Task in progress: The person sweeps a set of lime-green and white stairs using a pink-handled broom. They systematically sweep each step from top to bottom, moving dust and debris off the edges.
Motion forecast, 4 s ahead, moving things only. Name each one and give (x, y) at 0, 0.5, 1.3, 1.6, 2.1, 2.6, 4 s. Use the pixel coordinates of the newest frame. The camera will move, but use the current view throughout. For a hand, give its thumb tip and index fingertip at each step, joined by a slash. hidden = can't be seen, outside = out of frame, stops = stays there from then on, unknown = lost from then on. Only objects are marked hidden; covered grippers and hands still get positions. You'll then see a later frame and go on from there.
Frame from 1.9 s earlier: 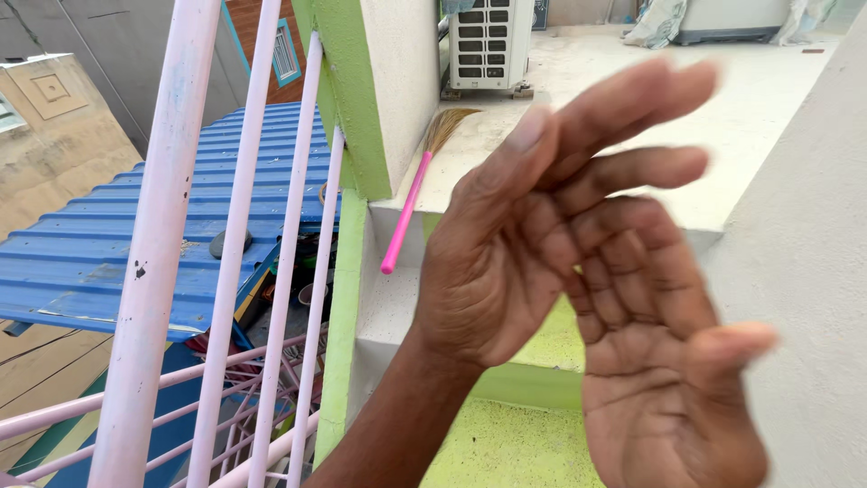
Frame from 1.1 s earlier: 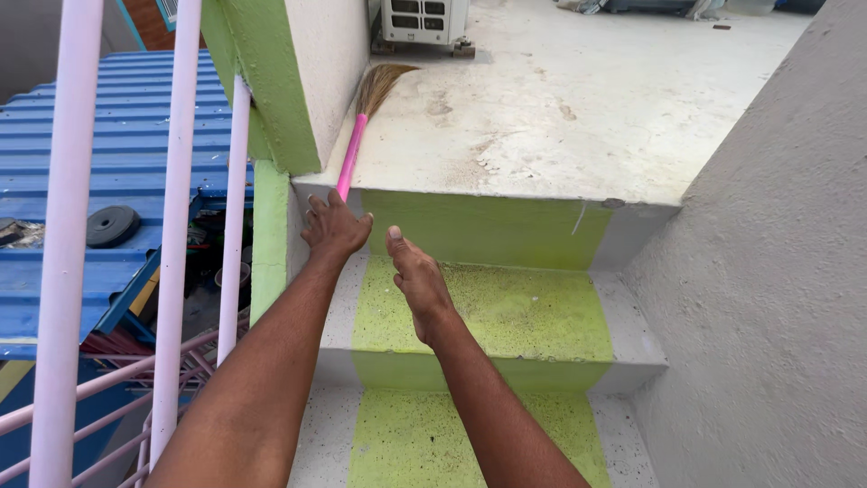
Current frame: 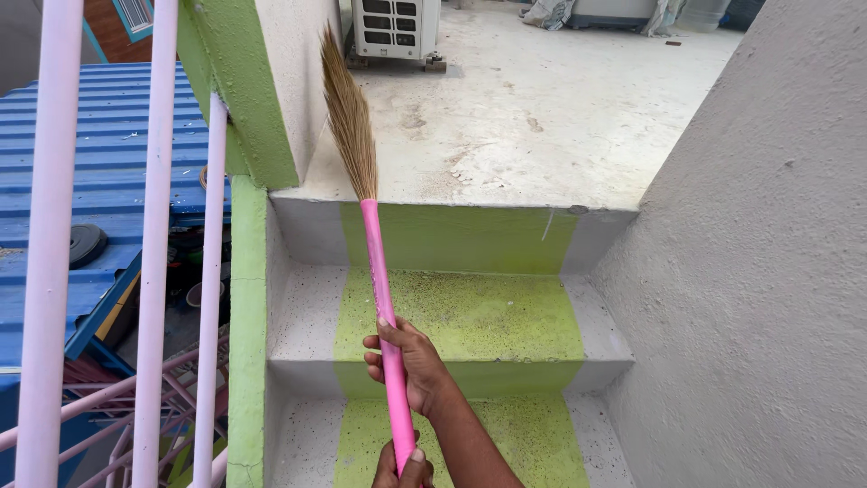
pink-handled grass broom: (377, 258) (529, 298) (414, 439) outside hidden hidden hidden
right hand: (379, 321)/(378, 315) (506, 372)/(520, 342) (490, 361)/(492, 339) (471, 388)/(481, 342) (491, 408)/(490, 359) (470, 429)/(470, 375) outside

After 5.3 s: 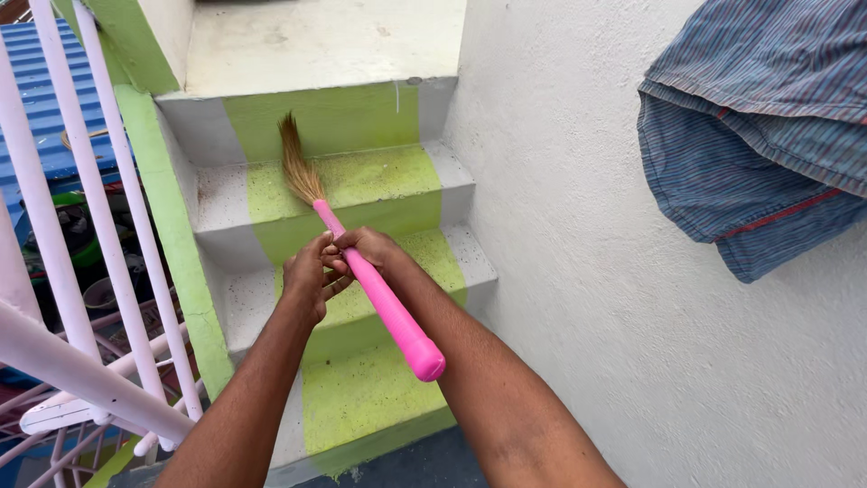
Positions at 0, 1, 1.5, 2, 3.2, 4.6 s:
pink-handled grass broom: (332, 222) (396, 212) (414, 210) (407, 128) (323, 138) (367, 129)
left hand: (326, 229)/(334, 242) (392, 216)/(398, 233) (433, 225)/(420, 222) (404, 137)/(409, 148) (345, 152)/(350, 157) (388, 153)/(392, 160)
right hand: (336, 238)/(329, 245) (390, 244)/(384, 251) (424, 240)/(419, 245) (403, 154)/(414, 144) (340, 160)/(333, 151) (384, 166)/(384, 144)

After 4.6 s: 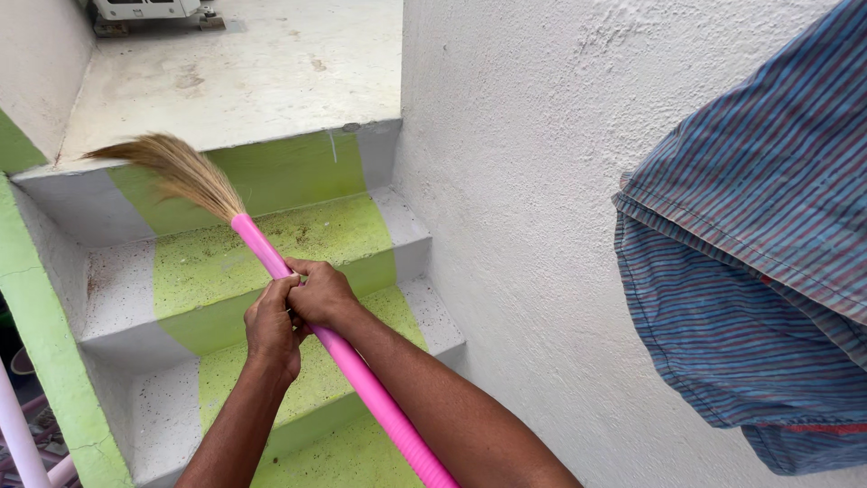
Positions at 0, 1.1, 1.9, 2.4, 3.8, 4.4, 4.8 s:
pink-handled grass broom: (263, 249) (375, 221) (225, 252) (181, 296) (357, 312) (395, 287) (408, 299)
left hand: (292, 279)/(303, 281) (378, 258)/(386, 267) (262, 270)/(261, 265) (217, 327)/(225, 324) (362, 358)/(378, 354) (419, 325)/(420, 323) (409, 322)/(414, 323)
right hand: (290, 294)/(292, 259) (371, 238)/(371, 250) (248, 272)/(246, 277) (207, 302)/(210, 318) (364, 371)/(383, 329) (406, 321)/(407, 297) (401, 329)/(410, 307)

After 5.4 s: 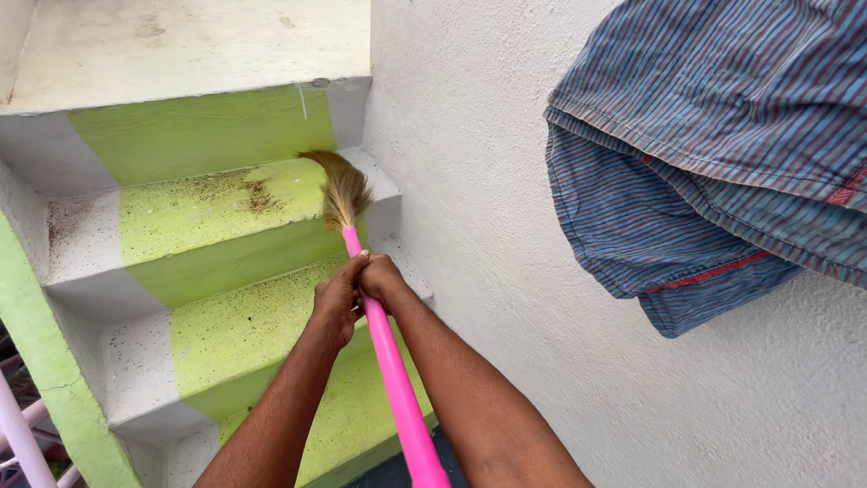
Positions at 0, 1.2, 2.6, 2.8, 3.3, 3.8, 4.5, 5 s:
pink-handled grass broom: (354, 244) (344, 244) (355, 240) (330, 258) (323, 253) (288, 250) (260, 275) (254, 271)
left hand: (364, 256)/(366, 269) (351, 261)/(360, 268) (365, 266)/(369, 271) (343, 273)/(348, 282) (320, 270)/(331, 274) (286, 281)/(303, 285) (266, 291)/(285, 298) (244, 293)/(266, 300)
right hand: (350, 266)/(347, 269) (351, 272)/(351, 266) (359, 261)/(353, 276) (339, 279)/(333, 287) (315, 274)/(317, 275) (294, 291)/(298, 269) (271, 298)/(265, 287) (254, 303)/(263, 283)

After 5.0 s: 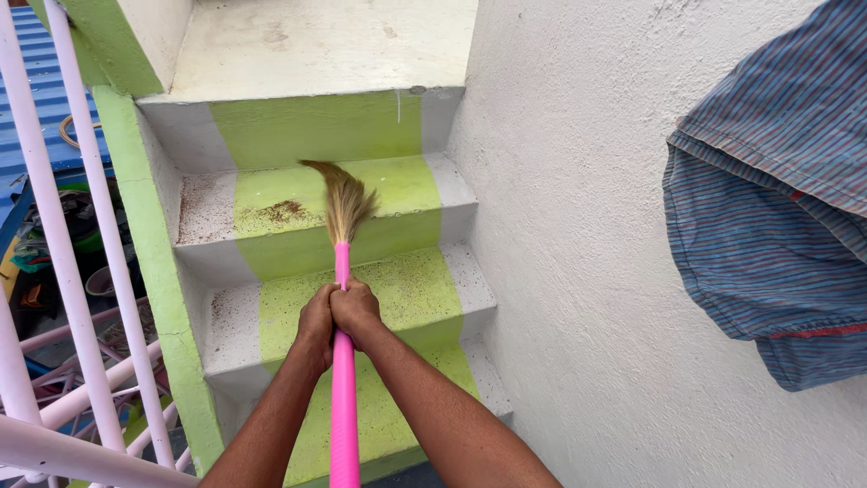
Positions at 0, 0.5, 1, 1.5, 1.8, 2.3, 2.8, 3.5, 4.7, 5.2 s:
pink-handled grass broom: (341, 264) (323, 252) (312, 242) (300, 242) (283, 244) (290, 220) (288, 232) (299, 266) (298, 277) (297, 287)
left hand: (333, 284)/(349, 292) (317, 272)/(337, 283) (310, 272)/(328, 280) (311, 273)/(324, 278) (308, 263)/(316, 274) (309, 255)/(321, 255) (317, 258)/(328, 263) (315, 282)/(321, 283) (322, 307)/(333, 308) (321, 318)/(331, 313)
right hand: (339, 294)/(346, 276) (320, 284)/(328, 269) (314, 279)/(323, 264) (311, 282)/(316, 260) (309, 277)/(304, 252) (309, 259)/(306, 239) (312, 260)/(307, 244) (315, 289)/(310, 266) (325, 311)/(321, 282) (326, 322)/(321, 291)

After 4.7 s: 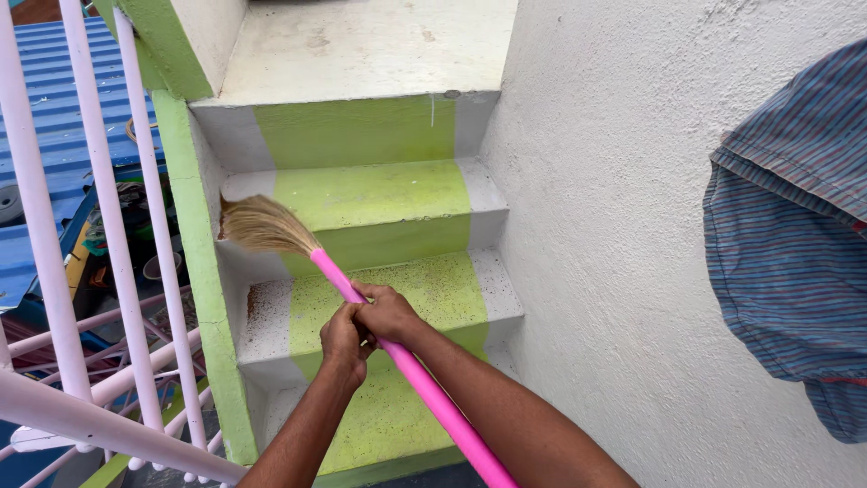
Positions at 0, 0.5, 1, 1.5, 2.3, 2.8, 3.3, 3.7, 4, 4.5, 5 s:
pink-handled grass broom: (335, 275) (333, 285) (329, 279) (348, 273) (344, 288) (319, 283) (287, 306) (294, 298) (300, 293) (303, 307) (288, 311)
left hand: (356, 306)/(366, 308) (354, 317)/(364, 313) (354, 311)/(364, 308) (367, 303)/(374, 294) (363, 311)/(376, 310) (337, 304)/(345, 304) (308, 330)/(316, 336) (315, 324)/(318, 332) (317, 325)/(324, 331) (320, 328)/(329, 336) (303, 337)/(312, 346)
right hand: (358, 311)/(356, 282) (358, 322)/(356, 291) (355, 318)/(350, 287) (367, 308)/(363, 282) (366, 318)/(358, 290) (341, 312)/(333, 284) (310, 334)/(308, 309) (315, 331)/(311, 300) (320, 333)/(322, 302) (322, 336)/(318, 308) (307, 345)/(306, 313)

